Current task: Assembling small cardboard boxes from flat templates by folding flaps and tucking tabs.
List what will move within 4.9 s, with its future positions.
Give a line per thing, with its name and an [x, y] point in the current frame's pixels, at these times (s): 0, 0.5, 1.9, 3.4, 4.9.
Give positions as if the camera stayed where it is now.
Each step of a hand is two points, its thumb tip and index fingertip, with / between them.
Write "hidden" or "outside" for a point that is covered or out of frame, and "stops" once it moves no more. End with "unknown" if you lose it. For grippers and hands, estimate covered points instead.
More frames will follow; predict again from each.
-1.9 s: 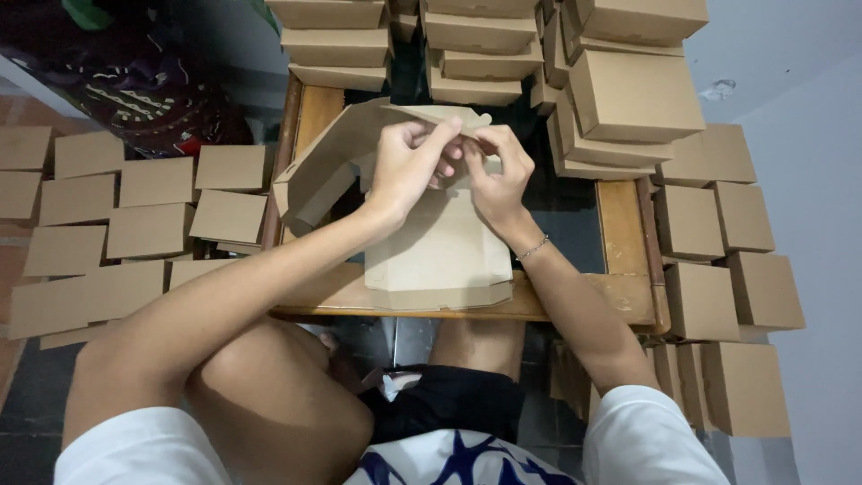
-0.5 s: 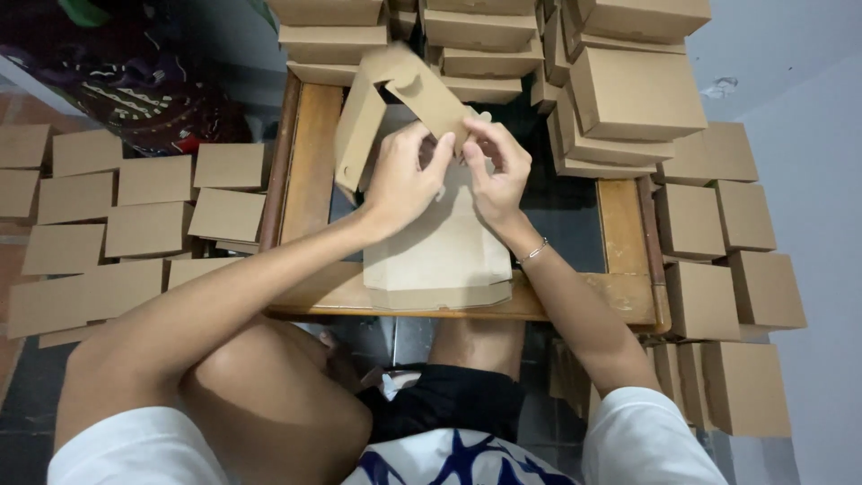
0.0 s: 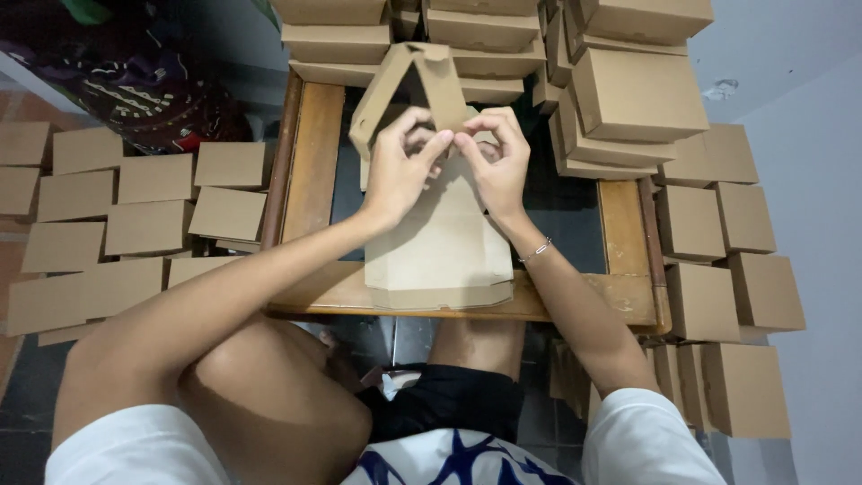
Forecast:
brown cardboard clamshell box: [408, 97] [412, 92] [400, 104] [397, 100] [372, 113]
left hand: [446, 135]/[442, 133] [434, 130]/[438, 123] [437, 131]/[435, 121] [427, 131]/[435, 106] [412, 112]/[417, 98]
right hand: [458, 130]/[465, 122] [452, 134]/[460, 140] [454, 130]/[460, 121] [451, 142]/[462, 116] [438, 156]/[437, 138]

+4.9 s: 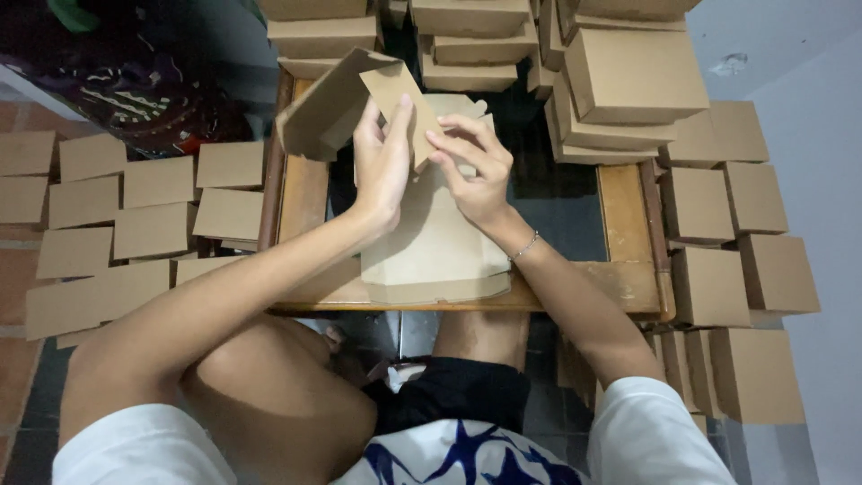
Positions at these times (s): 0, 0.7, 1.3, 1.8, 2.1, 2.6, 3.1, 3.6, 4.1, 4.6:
brown cardboard clamshell box: [361, 108] [368, 81] [367, 95] [379, 113] [390, 118] [403, 117] [402, 118] [396, 118] [409, 125] [422, 129]
left hand: [401, 105]/[407, 91] [412, 161]/[414, 149] [397, 146]/[424, 145] [436, 146]/[443, 147] [440, 124]/[433, 133] [434, 126]/[428, 132] [435, 122]/[433, 134] [460, 136]/[439, 151] [450, 147]/[446, 143] [437, 137]/[438, 109]
right hand: [429, 149]/[427, 130] [483, 109]/[445, 124] [457, 127]/[458, 135] [452, 125]/[462, 124] [441, 129]/[459, 121] [448, 120]/[462, 120] [451, 117]/[464, 117] [454, 115]/[466, 116] [457, 114]/[468, 124] [475, 108]/[475, 84]

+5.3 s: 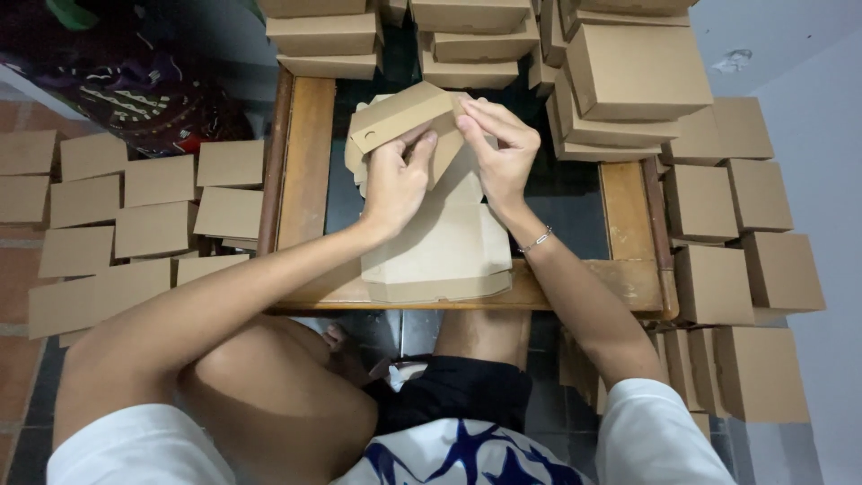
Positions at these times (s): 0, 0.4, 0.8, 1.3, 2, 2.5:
brown cardboard clamshell box: [408, 127] [408, 127] [407, 126] [397, 98] [437, 149] [428, 121]
left hand: [427, 137]/[438, 117] [429, 141]/[440, 123] [434, 144]/[441, 120] [418, 167]/[422, 142] [392, 147]/[392, 144] [443, 165]/[456, 138]
right hand: [454, 116]/[460, 100] [453, 118]/[462, 104] [452, 117]/[461, 103] [516, 90]/[471, 101] [499, 113]/[468, 88] [485, 121]/[480, 84]

